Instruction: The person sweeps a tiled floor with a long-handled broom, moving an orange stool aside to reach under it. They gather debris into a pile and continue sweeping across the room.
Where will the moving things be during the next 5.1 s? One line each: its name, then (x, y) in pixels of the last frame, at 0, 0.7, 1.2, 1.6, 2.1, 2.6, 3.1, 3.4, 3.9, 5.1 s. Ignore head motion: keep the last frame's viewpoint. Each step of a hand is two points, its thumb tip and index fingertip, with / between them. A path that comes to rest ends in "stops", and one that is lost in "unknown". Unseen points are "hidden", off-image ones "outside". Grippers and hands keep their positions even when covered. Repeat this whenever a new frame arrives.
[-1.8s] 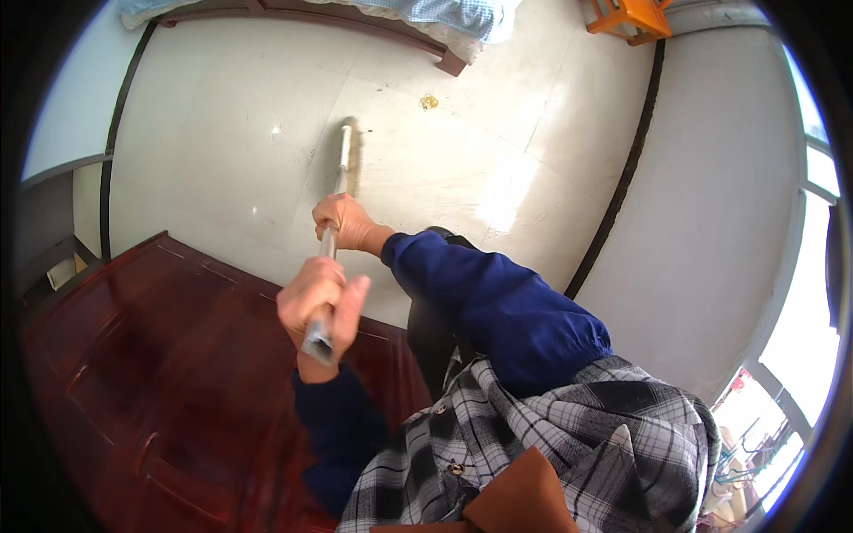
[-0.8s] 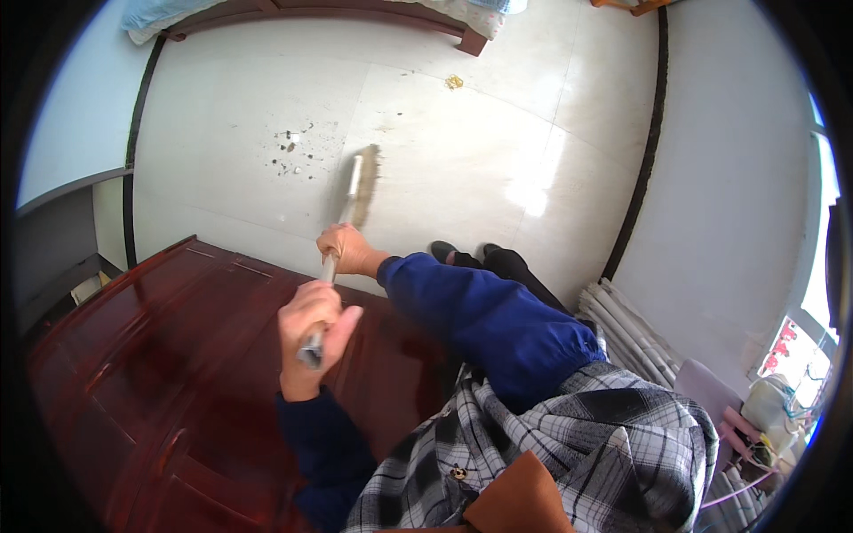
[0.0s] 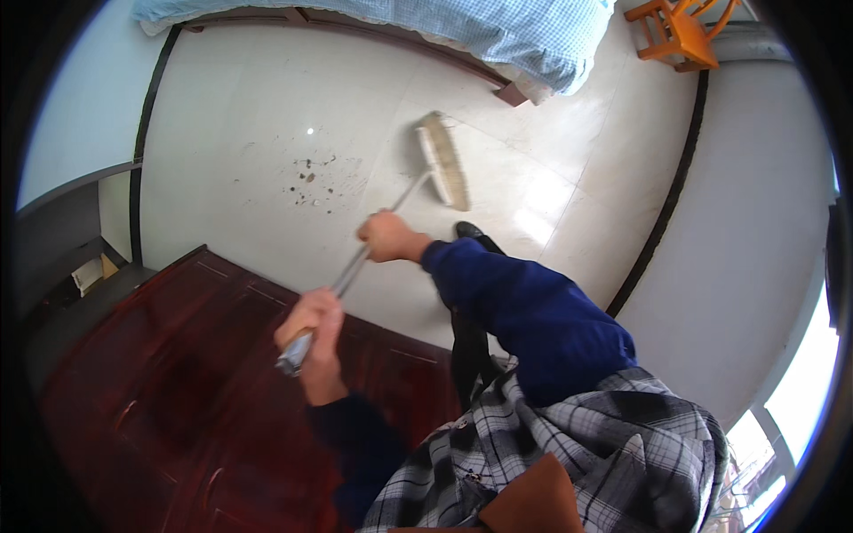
long-handled broom: (409, 192) (376, 203) (262, 180) (304, 102) (229, 58) (187, 81) (196, 79) (143, 76) (153, 62) (197, 187)
left hand: (338, 305)/(333, 321) (291, 308)/(288, 319) (205, 305)/(197, 321) (216, 195)/(214, 205) (144, 144)/(147, 154) (122, 150)/(125, 160) (139, 153)/(142, 157) (96, 125)/(100, 131) (124, 93)/(125, 93) (214, 140)/(216, 144)
right hand: (372, 251)/(376, 243) (361, 255)/(363, 249) (286, 240)/(286, 233) (310, 173)/(312, 167) (246, 129)/(245, 125) (218, 141)/(216, 135) (219, 135)/(219, 132) (175, 116)/(172, 113) (182, 86)/(181, 86) (146, 148)/(143, 136)

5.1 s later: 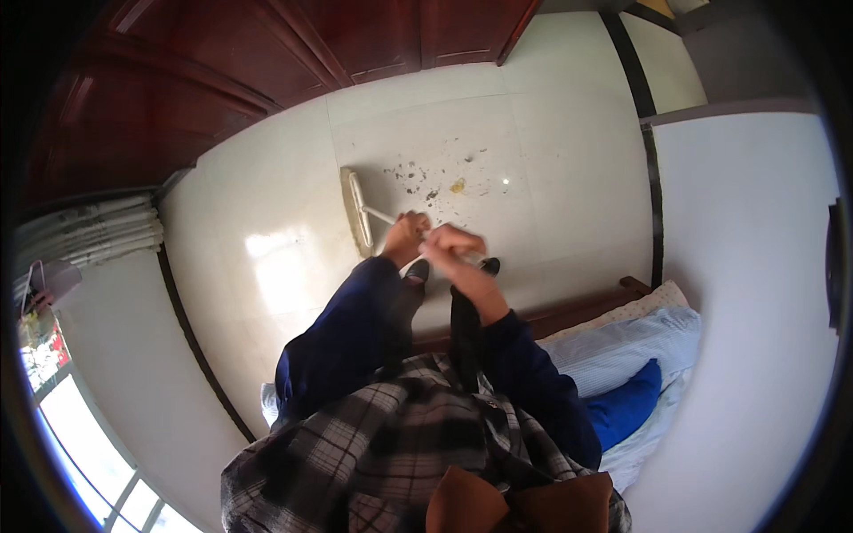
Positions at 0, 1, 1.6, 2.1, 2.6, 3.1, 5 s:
long-handled broom: (378, 215) (548, 196) (456, 163) (477, 102) (407, 80) (525, 70) (618, 101)
left hand: (433, 237)/(429, 233) (572, 219)/(576, 220) (479, 203)/(477, 198) (512, 150)/(519, 145) (436, 128)/(442, 126) (544, 126)/(554, 126) (617, 145)/(622, 146)
right hand: (432, 248)/(449, 258) (614, 233)/(629, 238) (535, 216)/(546, 210) (545, 144)/(560, 142) (486, 107)/(491, 109) (583, 120)/(589, 123) (673, 152)/(680, 159)

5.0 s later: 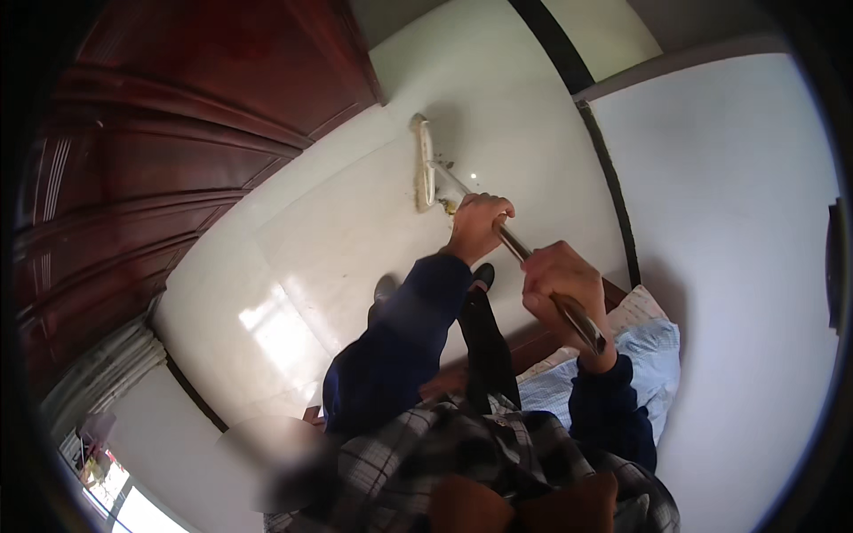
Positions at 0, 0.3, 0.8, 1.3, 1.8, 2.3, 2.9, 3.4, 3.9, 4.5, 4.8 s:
long-handled broom: (454, 183) (455, 244) (496, 182) (449, 236) (301, 372) (366, 266) (515, 148) (481, 113) (620, 149) (601, 178) (680, 217)
left hand: (489, 216)/(496, 215) (498, 257)/(507, 250) (531, 206)/(538, 203) (500, 227)/(508, 226) (364, 354)/(367, 349) (436, 271)/(444, 270) (535, 190)/(542, 191) (494, 165)/(495, 167) (564, 152)/(587, 118) (626, 178)/(619, 158) (725, 259)/(728, 225)
right hand: (517, 297)/(537, 295) (577, 258)/(585, 279) (604, 284)/(628, 290) (522, 325)/(551, 325) (370, 403)/(376, 401) (422, 404)/(439, 413) (600, 233)/(619, 241) (572, 158)/(583, 169) (573, 129)/(584, 140) (532, 143)/(536, 152) (615, 171)/(620, 189)

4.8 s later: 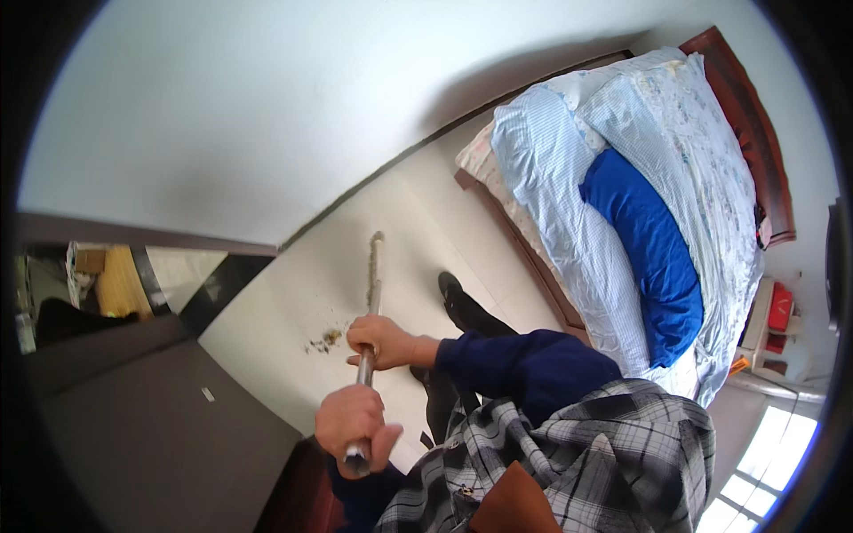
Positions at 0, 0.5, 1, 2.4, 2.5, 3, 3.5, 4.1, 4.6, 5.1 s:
long-handled broom: (373, 304) (456, 118) (522, 62) (582, 58) (581, 58) (611, 55) (585, 71) (560, 81) (586, 78) (527, 96)
left hand: (410, 426)/(373, 435) (465, 175)/(439, 177) (482, 71)/(482, 67) (553, 77)/(548, 79) (561, 76)/(556, 78) (600, 66)/(596, 70) (557, 82)/(552, 81) (526, 87)/(514, 90) (561, 91)/(556, 94) (486, 106)/(471, 111)
right hand: (353, 353)/(368, 344) (409, 182)/(420, 180) (483, 99)/(486, 97) (568, 73)/(567, 65) (593, 74)/(595, 66) (599, 93)/(608, 82) (601, 93)/(609, 83) (605, 89)/(611, 82) (604, 91)/(610, 83) (593, 80)/(600, 71)

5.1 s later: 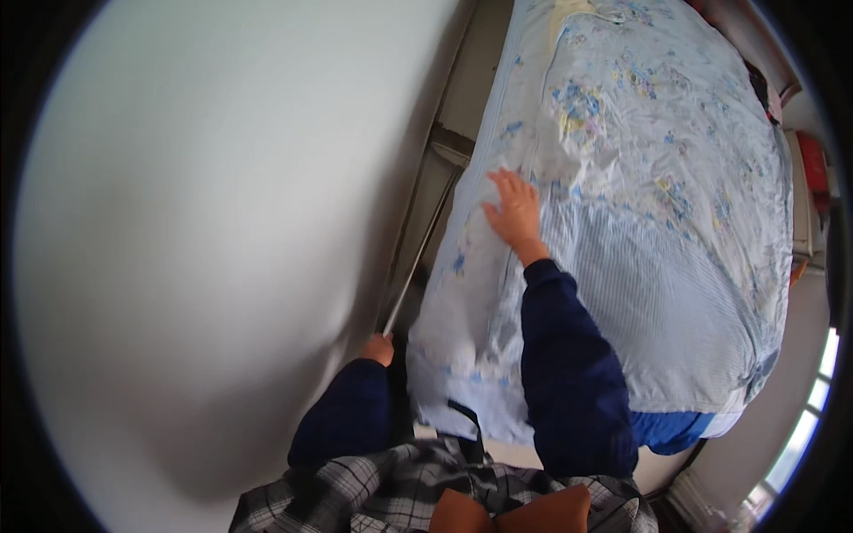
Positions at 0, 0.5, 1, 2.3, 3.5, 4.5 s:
long-handled broom: (424, 243) (395, 402) (400, 387) (373, 492) (409, 525) (472, 495)
left hand: (391, 332)/(382, 340) (380, 440)/(388, 413) (410, 440)/(400, 445) outside outside outside
right hand: (488, 205)/(490, 174) (404, 375)/(385, 366) (400, 359)/(407, 355) (417, 488)/(414, 486) (439, 513)/(440, 514) (481, 497)/(480, 496)

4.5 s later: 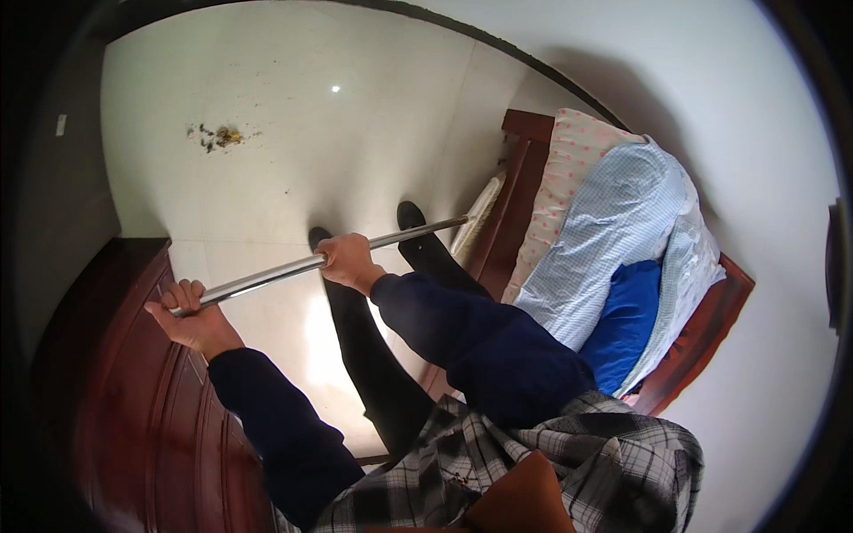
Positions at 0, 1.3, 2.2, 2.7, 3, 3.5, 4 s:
long-handled broom: (386, 240) (415, 219) (384, 223) (380, 209) (377, 223) (398, 228) (472, 154)
left hand: (142, 299)/(172, 312) (218, 352)/(240, 374) (172, 229)/(185, 242) (277, 201)/(285, 228) (167, 371)/(192, 389) (204, 419)/(238, 431) outside
right hand: (323, 259)/(321, 257) (368, 266)/(367, 260) (327, 242)/(328, 239) (401, 213)/(402, 210) (316, 285)/(318, 280) (341, 283)/(341, 278) (378, 254)/(380, 239)

